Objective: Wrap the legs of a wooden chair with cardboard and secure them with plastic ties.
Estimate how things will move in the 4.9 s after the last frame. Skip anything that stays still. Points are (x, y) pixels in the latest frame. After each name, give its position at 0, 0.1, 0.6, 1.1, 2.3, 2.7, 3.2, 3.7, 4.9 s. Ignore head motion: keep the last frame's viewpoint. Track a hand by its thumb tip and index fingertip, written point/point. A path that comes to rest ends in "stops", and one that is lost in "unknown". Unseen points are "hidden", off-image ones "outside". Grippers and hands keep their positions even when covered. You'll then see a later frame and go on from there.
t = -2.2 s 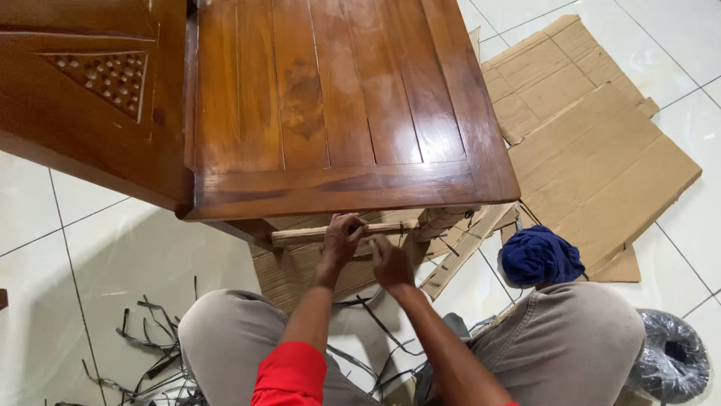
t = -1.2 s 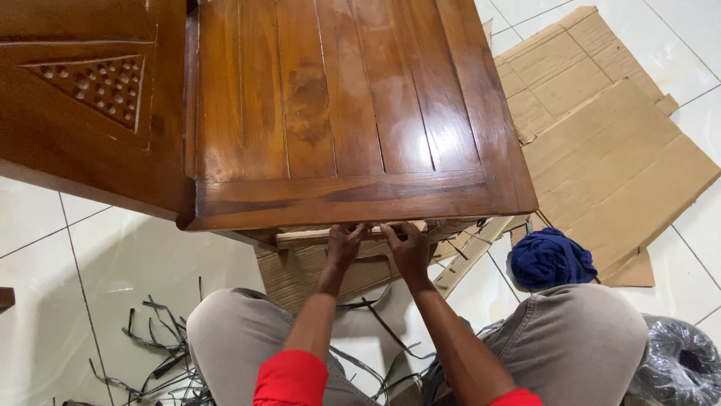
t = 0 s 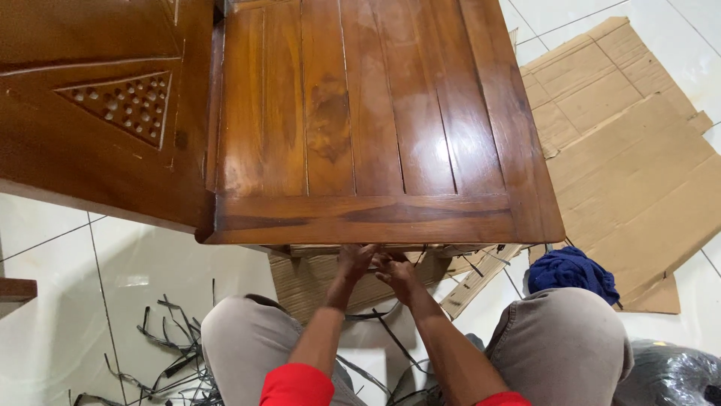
black plastic tie: (376, 259) (376, 257) (382, 250) (387, 249) (386, 243) (384, 244) (384, 241) (380, 240) (383, 235)
left hand: (378, 243)/(368, 253) (369, 247)/(372, 253) (382, 237)/(380, 239) (387, 244)/(386, 234) (382, 249)/(387, 234) (381, 250)/(390, 232) (382, 246)/(384, 237) (374, 230)/(369, 234) (386, 237)/(382, 236)
right hand: (372, 271)/(373, 263) (376, 273)/(376, 268) (384, 260)/(386, 256) (391, 262)/(390, 256) (390, 247)/(398, 244) (387, 254)/(385, 250) (391, 247)/(390, 247) (385, 250)/(385, 250) (387, 239)/(385, 235)

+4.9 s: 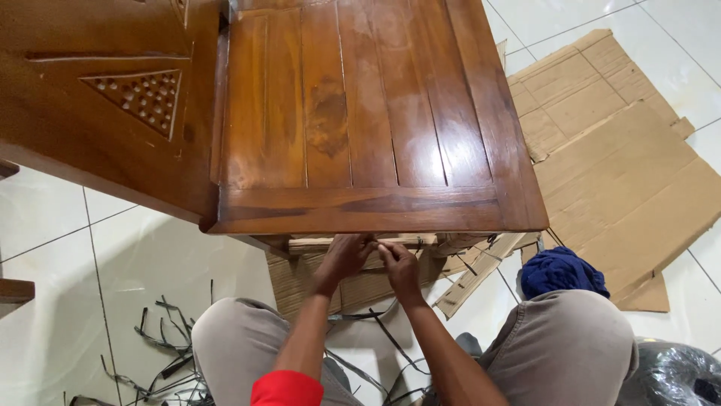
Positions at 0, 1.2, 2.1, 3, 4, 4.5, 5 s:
black plastic tie: (375, 241) (375, 241) (376, 240) (376, 241) (379, 254) (380, 255) (357, 238)
right hand: (379, 245)/(377, 242) (383, 244)/(385, 243) (380, 247)/(378, 244) (381, 244)/(378, 244) (384, 260)/(384, 260) (384, 276)/(386, 276) (402, 312)/(401, 310)

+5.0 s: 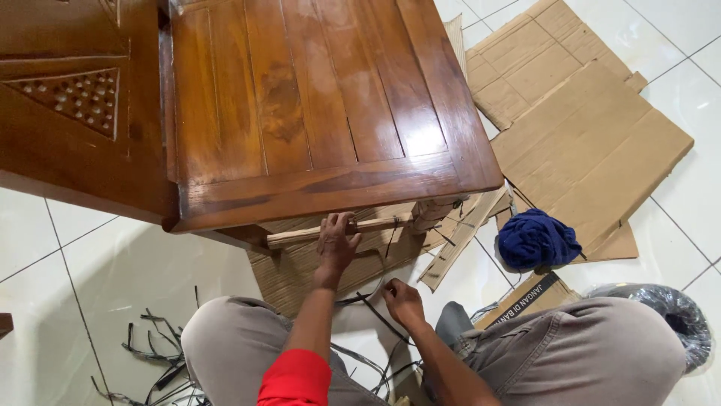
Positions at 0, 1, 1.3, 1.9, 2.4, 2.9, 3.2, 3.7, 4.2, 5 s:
black plastic tie: hidden hidden hidden (254, 354) (263, 353) (253, 346) (261, 337) (292, 290) (305, 257) hidden
left hand: (360, 237)/(354, 216) (327, 245)/(324, 241) (277, 282)/(277, 275) (248, 361)/(247, 349) (257, 372)/(259, 356) (254, 340)/(262, 341) (247, 321)/(249, 321) (300, 289)/(297, 288) (318, 235)/(313, 234) (248, 214)/(230, 209)
right hand: (386, 292)/(385, 291) (352, 300)/(352, 298) (324, 316)/(324, 315) (290, 349)/(290, 341) (291, 345)/(280, 339) (261, 351)/(252, 351) (287, 352)/(285, 351) (320, 302)/(312, 287) (420, 274)/(424, 254) (433, 186)/(455, 180)

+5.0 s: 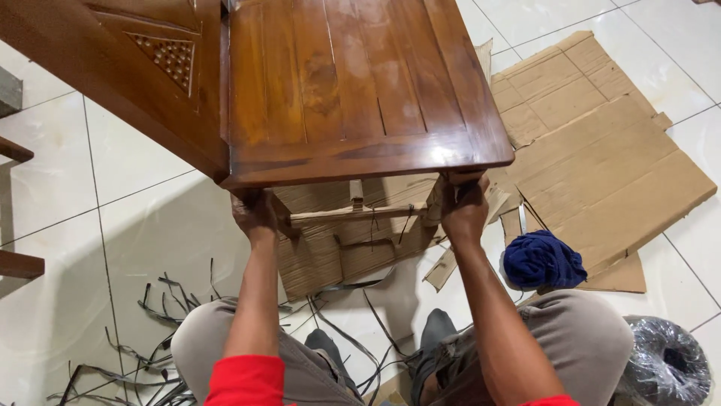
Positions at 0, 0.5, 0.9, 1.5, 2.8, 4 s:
varnished wooden chair: (306, 90) (310, 90) (309, 101) (303, 105) stops
black plastic tie: hidden hidden (304, 233) (377, 240) (348, 232) (347, 227)
left hand: (274, 192)/(259, 185) (295, 200)/(278, 195) (291, 215)/(282, 205) (361, 243)/(358, 223) (344, 219)/(344, 218) (352, 214)/(344, 218)
right hand: (447, 180)/(468, 176) (454, 166)/(488, 157) (465, 161)/(492, 154) (398, 241)/(395, 247) (352, 232)/(361, 238) (344, 238)/(345, 241)

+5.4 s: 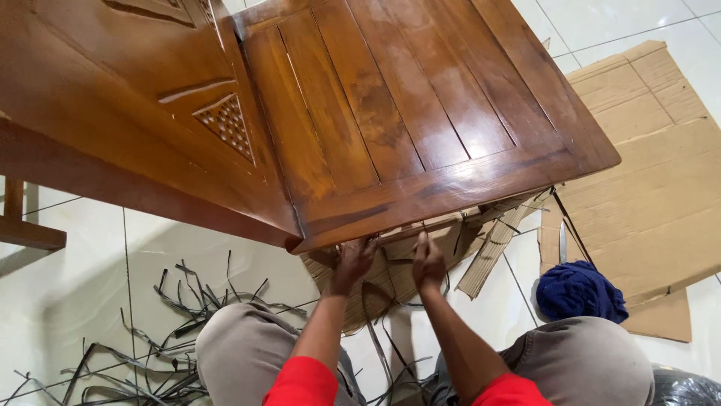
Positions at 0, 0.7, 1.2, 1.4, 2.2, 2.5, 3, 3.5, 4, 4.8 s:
black plastic tie: (389, 236) (384, 249) (384, 243) (385, 244) (384, 240) (382, 244) (384, 243) stops
left hand: (367, 238)/(374, 232) (366, 244)/(381, 228) (385, 232)/(383, 228) (386, 234)/(384, 230) (381, 231)/(384, 227) (375, 231)/(370, 235) (386, 240)/(388, 234) (383, 243)/(388, 236) (385, 243)/(389, 237) (384, 234)/(382, 231)
right hand: (421, 235)/(412, 253) (383, 249)/(383, 260) (384, 252)/(386, 254) (386, 253)/(388, 260) (388, 250)/(389, 252) (383, 264)/(382, 264) (385, 254)/(389, 253) (391, 242)/(392, 242) (392, 241)/(398, 242) (392, 239)/(389, 238)

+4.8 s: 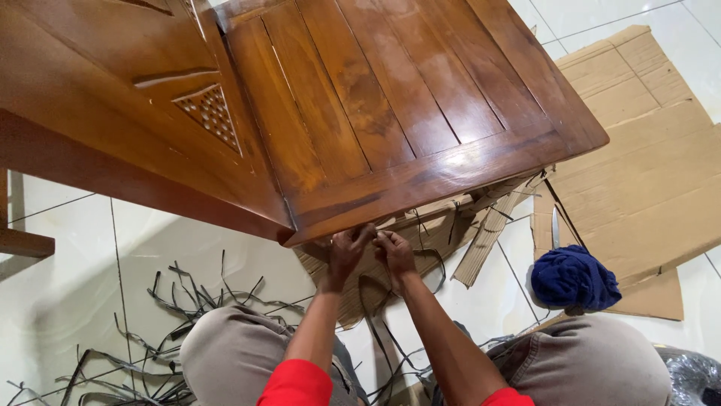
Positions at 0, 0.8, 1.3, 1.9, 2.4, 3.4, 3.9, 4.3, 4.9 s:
left hand: (372, 228)/(371, 226) (348, 236)/(355, 218) (345, 243)/(357, 225) (369, 216)/(363, 239) (368, 232)/(367, 229) stops

